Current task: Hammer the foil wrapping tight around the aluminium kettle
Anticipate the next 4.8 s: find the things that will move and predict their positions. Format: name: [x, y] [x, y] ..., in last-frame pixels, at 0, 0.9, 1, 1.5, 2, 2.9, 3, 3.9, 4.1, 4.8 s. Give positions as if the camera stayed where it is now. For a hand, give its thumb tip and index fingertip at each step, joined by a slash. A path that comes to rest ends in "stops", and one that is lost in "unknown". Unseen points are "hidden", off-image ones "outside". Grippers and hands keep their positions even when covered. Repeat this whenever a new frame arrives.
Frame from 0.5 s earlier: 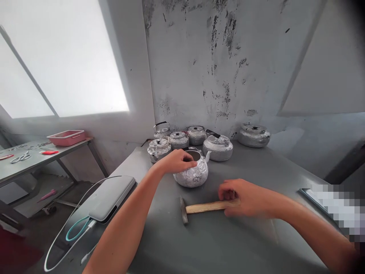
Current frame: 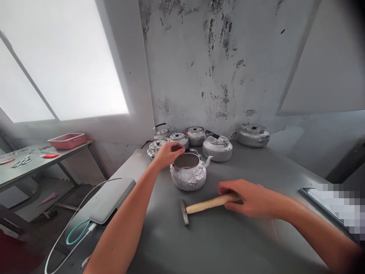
foil-wrapped lidless aluminium kettle: [189, 173] [187, 170] [185, 166] [185, 161] [191, 171] [192, 173] stops
wooden-handled hammer: [220, 201] [223, 169] [224, 168] [223, 171] [221, 184] [213, 208] stops
left hand: [185, 151]/[185, 153] [180, 155]/[182, 150] [179, 153]/[181, 148] [179, 151]/[183, 142] [199, 160]/[195, 155] [205, 162]/[203, 157] stops
right hand: [228, 201]/[230, 201] [222, 174]/[238, 185] [222, 172]/[240, 183] [221, 174]/[241, 186] [219, 187]/[236, 199] [212, 210]/[222, 231] [212, 210]/[221, 230] [213, 204]/[222, 227] [213, 209]/[221, 230] [211, 210]/[222, 233]

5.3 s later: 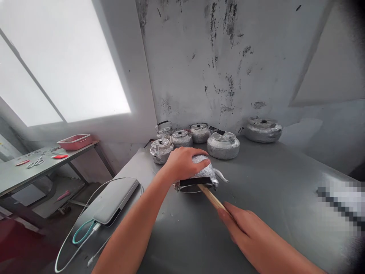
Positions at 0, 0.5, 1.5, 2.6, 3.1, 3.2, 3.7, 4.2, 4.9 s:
left hand: [209, 161]/[208, 156] [213, 159]/[211, 156] [216, 159]/[215, 159] stops

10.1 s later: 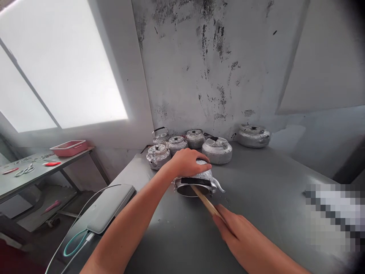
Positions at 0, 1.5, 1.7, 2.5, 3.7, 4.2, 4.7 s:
wooden-handled hammer: [214, 211] [215, 210] [213, 212] [215, 211] [215, 208] [214, 216] [214, 218]
left hand: [211, 166]/[210, 165] [212, 166]/[210, 164] [212, 166]/[210, 164] [211, 166]/[210, 165] [211, 165]/[209, 164] [215, 169]/[211, 165] [220, 170]/[212, 165]
right hand: [214, 211]/[216, 227] [214, 213]/[216, 228] [212, 213]/[214, 227] [212, 208]/[214, 226] [214, 208]/[213, 222] [207, 223]/[203, 212] [204, 220]/[199, 209]

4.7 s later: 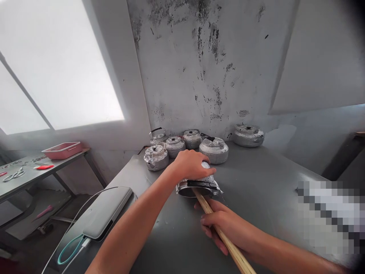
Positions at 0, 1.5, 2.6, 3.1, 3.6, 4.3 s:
wooden-handled hammer: [212, 217] [211, 211] stops
right hand: [203, 219]/[197, 208] [203, 202]/[206, 219] [204, 204]/[203, 222] stops

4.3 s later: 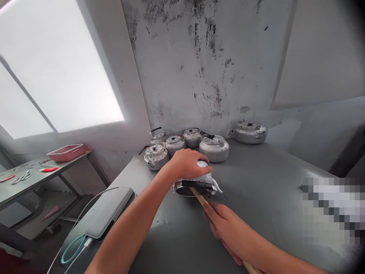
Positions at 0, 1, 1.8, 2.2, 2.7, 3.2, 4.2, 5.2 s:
right hand: [204, 203]/[206, 222] [206, 211]/[196, 197] [204, 213]/[198, 195] [206, 210]/[199, 194] [207, 209]/[200, 194] [206, 210]/[197, 195] [206, 211]/[198, 198] [206, 211]/[197, 193]

